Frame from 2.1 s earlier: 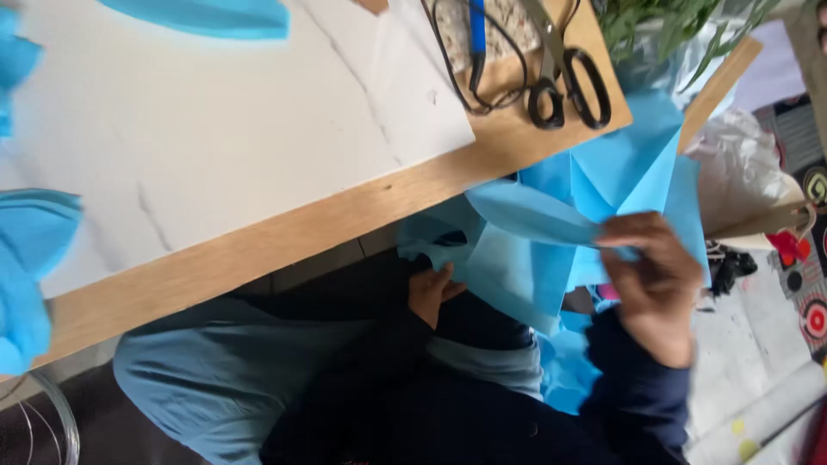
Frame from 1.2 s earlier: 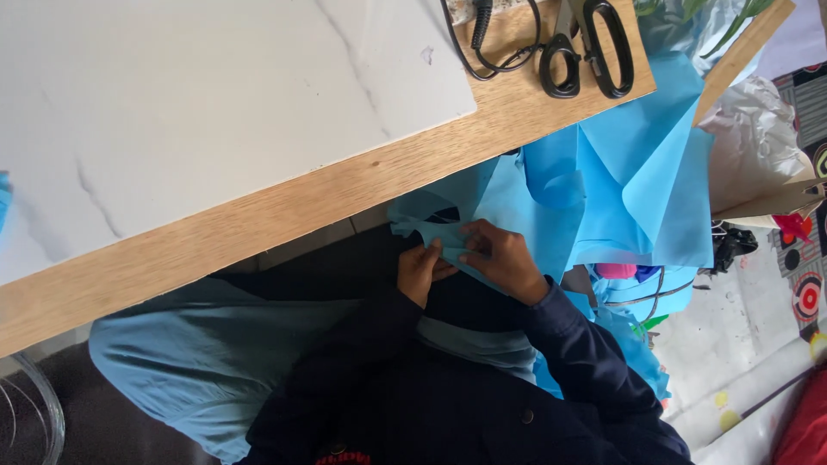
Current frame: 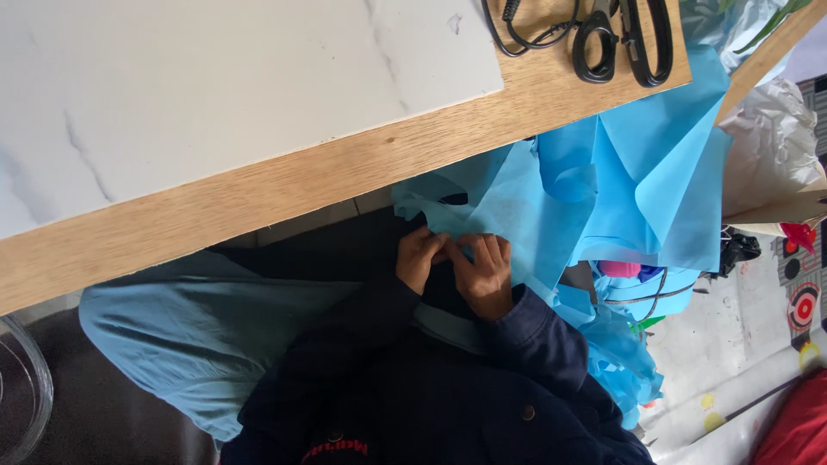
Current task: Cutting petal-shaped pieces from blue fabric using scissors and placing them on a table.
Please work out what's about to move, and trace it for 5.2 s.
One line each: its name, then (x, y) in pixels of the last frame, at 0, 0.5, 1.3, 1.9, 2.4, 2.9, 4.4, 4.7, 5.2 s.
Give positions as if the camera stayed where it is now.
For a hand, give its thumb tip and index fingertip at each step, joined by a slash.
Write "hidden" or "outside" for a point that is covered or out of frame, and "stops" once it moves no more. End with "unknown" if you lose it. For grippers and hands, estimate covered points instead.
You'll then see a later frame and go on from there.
folded blue fabric petal: (459, 223) (458, 224) (458, 227) (467, 235) (465, 233) (467, 236) (473, 239) stops
left hand: (445, 232)/(451, 237) (440, 231)/(448, 243) (443, 220)/(441, 249) (443, 223)/(450, 239) (438, 224)/(428, 246) (444, 226)/(433, 228) (455, 237)/(446, 223) (458, 239)/(456, 224) (478, 247)/(454, 216)
right hand: (455, 243)/(446, 244) (451, 241)/(447, 248) (470, 249)/(460, 244) (506, 268)/(479, 258) (503, 271)/(478, 257) (503, 272)/(478, 259) (510, 275)/(488, 264) (507, 275)/(489, 265) (519, 273)/(499, 265)

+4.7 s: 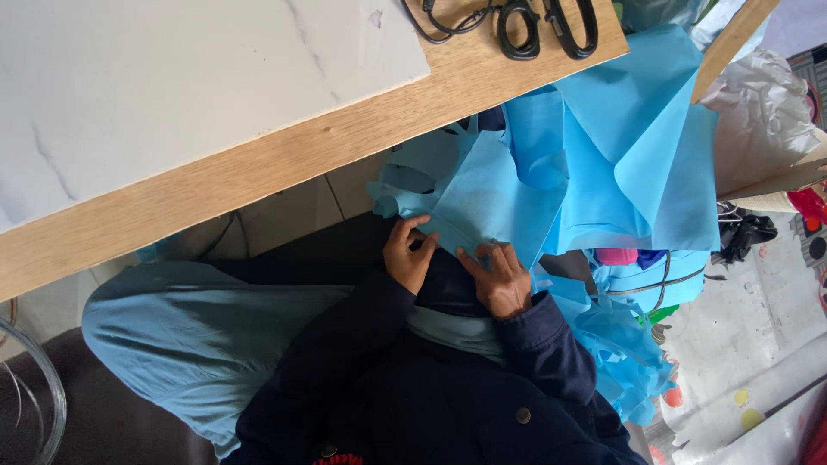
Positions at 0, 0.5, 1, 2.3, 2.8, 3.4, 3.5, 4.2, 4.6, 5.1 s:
left hand: (432, 234)/(428, 219) (450, 240)/(424, 212) (448, 240)/(423, 213) (452, 240)/(421, 207) (421, 222)/(420, 209) (412, 220)/(415, 210) (410, 219)/(415, 210) (407, 215)/(384, 211) (405, 219)/(411, 209) (422, 225)/(409, 204)
right hand: (479, 264)/(461, 255) (489, 260)/(468, 254) (480, 263)/(472, 253) (464, 264)/(465, 255) (463, 256)/(459, 258) (464, 257)/(456, 259) (463, 256)/(456, 259) (461, 256)/(457, 261) stops

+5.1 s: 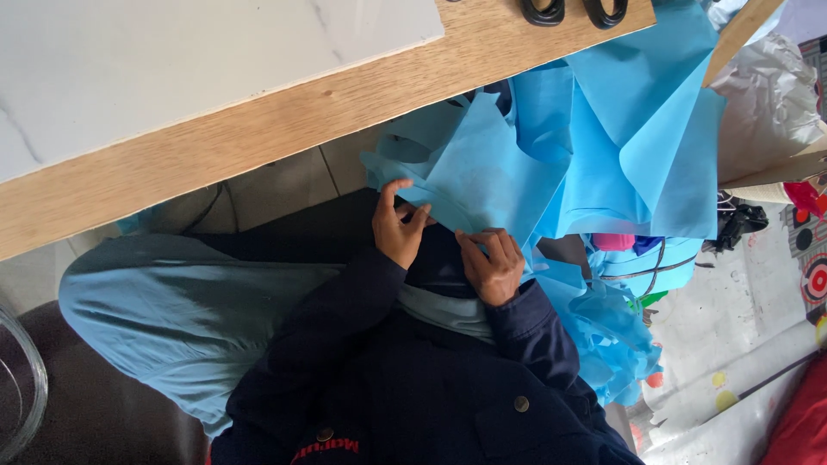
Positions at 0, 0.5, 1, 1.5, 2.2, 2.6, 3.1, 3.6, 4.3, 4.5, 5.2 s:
black-handled scissors: (574, 9) (574, 9) (574, 9) (574, 9) (574, 9) (574, 9) outside (664, 60) (504, 312) (487, 304) (488, 295)
folded blue fabric petal: (445, 208) (446, 207) (446, 207) (445, 208) (446, 212) (447, 211) (456, 200) (444, 200) (461, 210) (449, 215) (448, 214)
left hand: (424, 206)/(411, 182) (441, 215)/(428, 196) (438, 212)/(418, 190) (446, 215)/(427, 199) (453, 221)/(422, 191) (453, 221)/(421, 189) (459, 210)/(433, 175) (450, 211)/(422, 177) (469, 222)/(440, 185) (458, 226)/(428, 190) (459, 226)/(427, 192)
right hand: (461, 235)/(459, 238) (458, 230)/(454, 236) (466, 234)/(463, 235) (462, 233)/(461, 236) (472, 232)/(469, 229) (470, 239)/(464, 236) outside (630, 116)/(704, 53) (528, 348)/(493, 312) (495, 330)/(475, 298) (488, 323)/(477, 290)

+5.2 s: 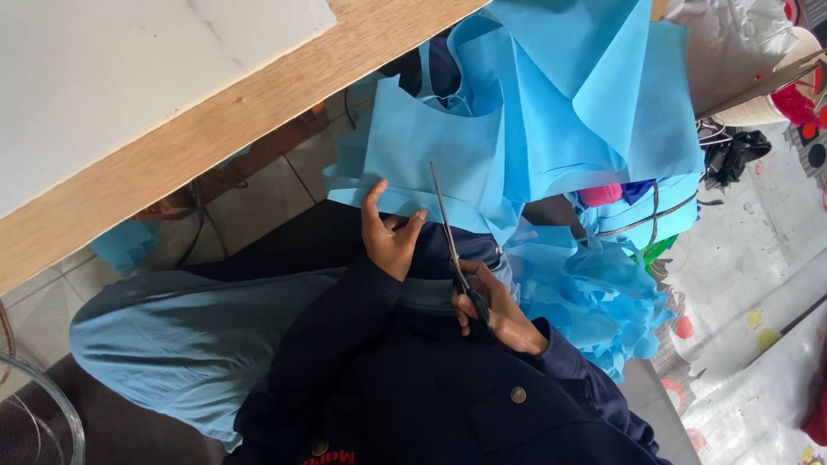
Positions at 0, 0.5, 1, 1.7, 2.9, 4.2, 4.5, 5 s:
black-handled scissors: (459, 271) (455, 268) (455, 273) (458, 280) (462, 280) (458, 284) (457, 285) (460, 293)
blue fabric sheet with cutouts: (429, 151) (430, 152) (429, 151) (433, 150) (440, 159) (435, 168) stops
left hand: (421, 211)/(383, 184) (423, 213)/(383, 186) (422, 216)/(384, 185) (422, 216)/(385, 178) (426, 229)/(399, 177) (418, 229)/(397, 171) stops
right hand: (459, 298)/(449, 269) (450, 297)/(445, 265) (451, 300)/(446, 267) (452, 308)/(449, 271) (456, 315)/(450, 273) (456, 321)/(446, 277) (453, 324)/(445, 277) (451, 328)/(447, 279)

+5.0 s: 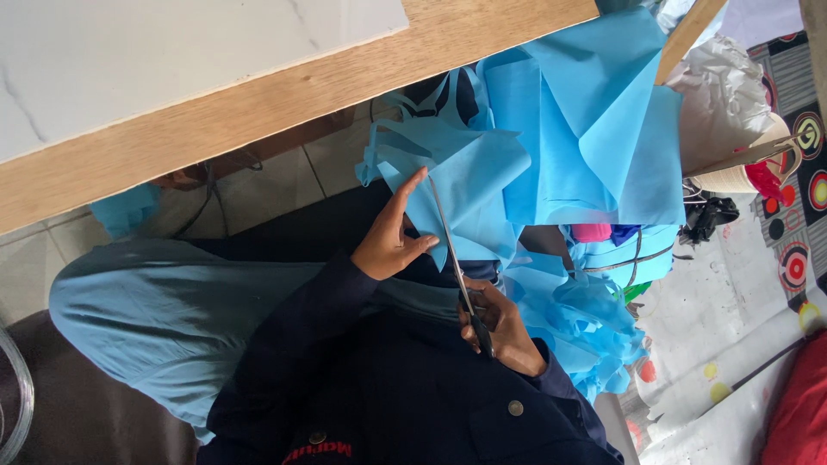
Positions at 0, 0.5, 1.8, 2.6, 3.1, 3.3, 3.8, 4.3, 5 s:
black-handled scissors: (467, 297) (467, 296) (463, 294) (585, 16) outside outside outside stops
blue fabric sheet with cutouts: (461, 177) (458, 178) (458, 183) (442, 181) (441, 171) (443, 173) (449, 170) (458, 180) (445, 186)
folded blue fabric petal: (420, 211) (415, 212) (420, 220) (399, 211) (401, 204) (402, 204) (410, 204) (418, 214) (397, 227)
left hand: (433, 233)/(422, 168) (431, 238)/(424, 167) (430, 245)/(410, 163) (410, 233)/(387, 156) (411, 227)/(384, 157) (410, 224)/(382, 155) (419, 223)/(375, 150) (431, 238)/(398, 164) (386, 209)/(331, 178)
right hand: (458, 327)/(456, 281) (458, 333)/(459, 284) (454, 328)/(454, 283) (569, 72)/(603, 9) outside outside (461, 248)/(453, 245) (425, 250)/(426, 253) (408, 265)/(413, 278)

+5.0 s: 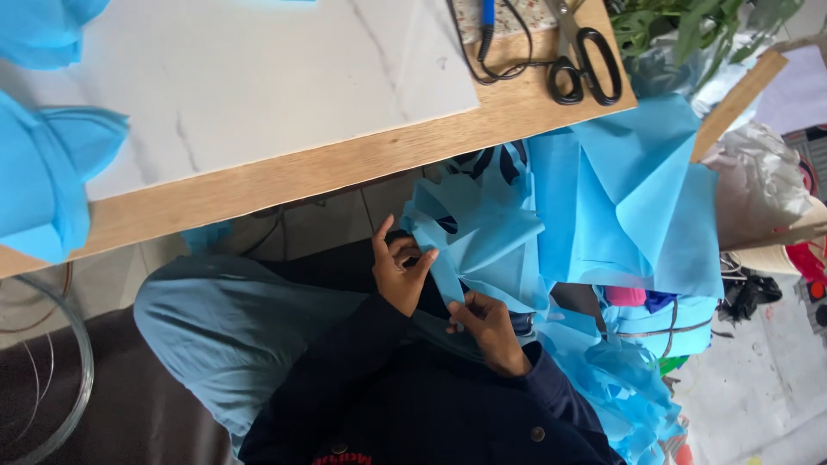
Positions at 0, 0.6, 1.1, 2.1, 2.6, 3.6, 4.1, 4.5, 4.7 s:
folded blue fabric petal: (442, 267) (438, 264) (438, 260) (435, 262) (435, 260) (432, 251) stops
left hand: (434, 250)/(388, 218) (433, 243)/(425, 240) (424, 242)/(421, 227) (424, 243)/(421, 233) (419, 242)/(417, 228) (435, 265)/(415, 218) (437, 266)/(415, 218) (435, 260)/(414, 212) (431, 258)/(410, 210)
right hand: (449, 303)/(452, 316) (444, 301)/(452, 317) (447, 299)/(451, 311) (442, 304)/(448, 314) (442, 302)/(446, 312) (442, 297)/(446, 305) (437, 296)/(443, 304) (515, 274)/(508, 272) (586, 95)/(599, 79)

